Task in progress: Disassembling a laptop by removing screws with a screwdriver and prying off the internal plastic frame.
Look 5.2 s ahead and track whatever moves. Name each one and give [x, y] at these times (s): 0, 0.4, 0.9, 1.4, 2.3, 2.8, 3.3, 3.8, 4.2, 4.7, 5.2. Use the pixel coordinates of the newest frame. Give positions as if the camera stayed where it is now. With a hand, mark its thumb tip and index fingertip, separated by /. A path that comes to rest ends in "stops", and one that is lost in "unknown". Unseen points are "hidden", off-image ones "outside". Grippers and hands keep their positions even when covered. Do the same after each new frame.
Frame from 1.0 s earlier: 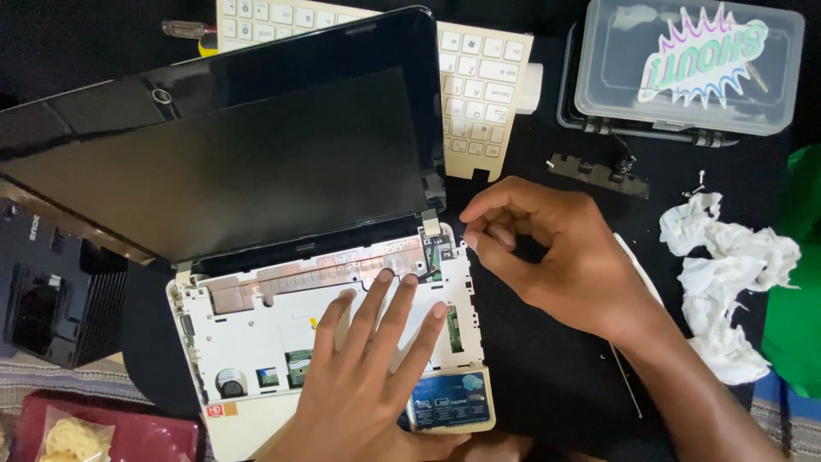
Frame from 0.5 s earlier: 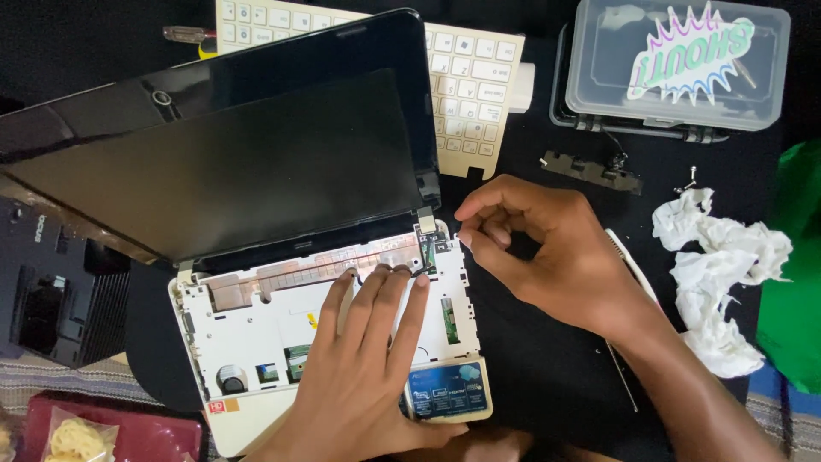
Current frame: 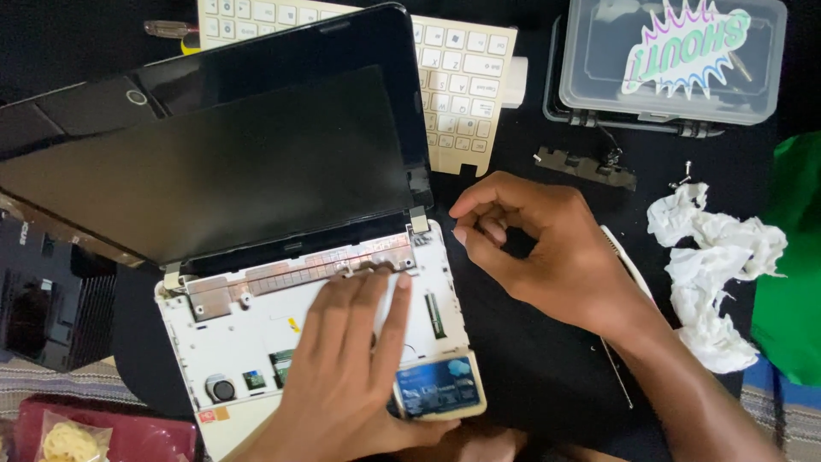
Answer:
small white laptop with black screen and exposed frame: [305, 302] [304, 303] [301, 303] [303, 304] [304, 307] [301, 306] [296, 302] [290, 318] [299, 311] [315, 296] [298, 313]
left hand: [468, 433]/[407, 280] [462, 432]/[406, 278] [451, 422]/[406, 281] [463, 426]/[440, 279] [466, 417]/[442, 287] [466, 416]/[445, 276] [463, 409]/[445, 276] [275, 367]/[228, 330] [165, 406]/[161, 355] [185, 385]/[194, 370] [192, 397]/[147, 371]
right hand: [461, 233]/[452, 224] [460, 235]/[450, 223] [453, 239]/[446, 236] [442, 251]/[433, 246] [442, 228]/[438, 220] [427, 239]/[423, 249] [434, 238]/[425, 237] [417, 260]/[408, 261] [391, 263]/[378, 270] [367, 265]/[343, 276] [369, 351]/[350, 362]

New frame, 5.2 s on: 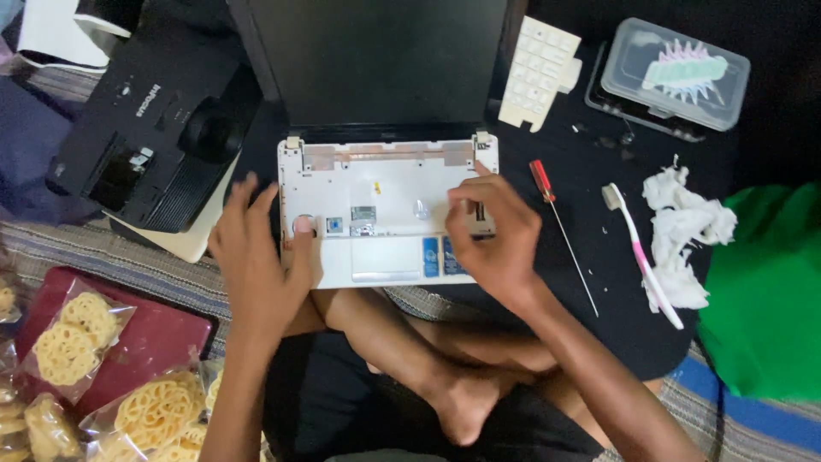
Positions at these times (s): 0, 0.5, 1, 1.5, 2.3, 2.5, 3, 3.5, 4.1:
left hand: [301, 222]/[278, 191] [333, 224]/[305, 173] [288, 217]/[274, 167] [291, 276]/[307, 302] [288, 247]/[304, 298] [285, 251]/[282, 305] [386, 215]/[364, 187] [394, 227]/[379, 204] [390, 222]/[375, 200]
right hand: [458, 192]/[447, 193] [422, 203]/[417, 206] [460, 196]/[453, 195] [467, 194]/[462, 190] [461, 196]/[454, 191] [461, 193]/[455, 187] [448, 186]/[439, 166] [392, 174]/[378, 177] [377, 167]/[377, 177]

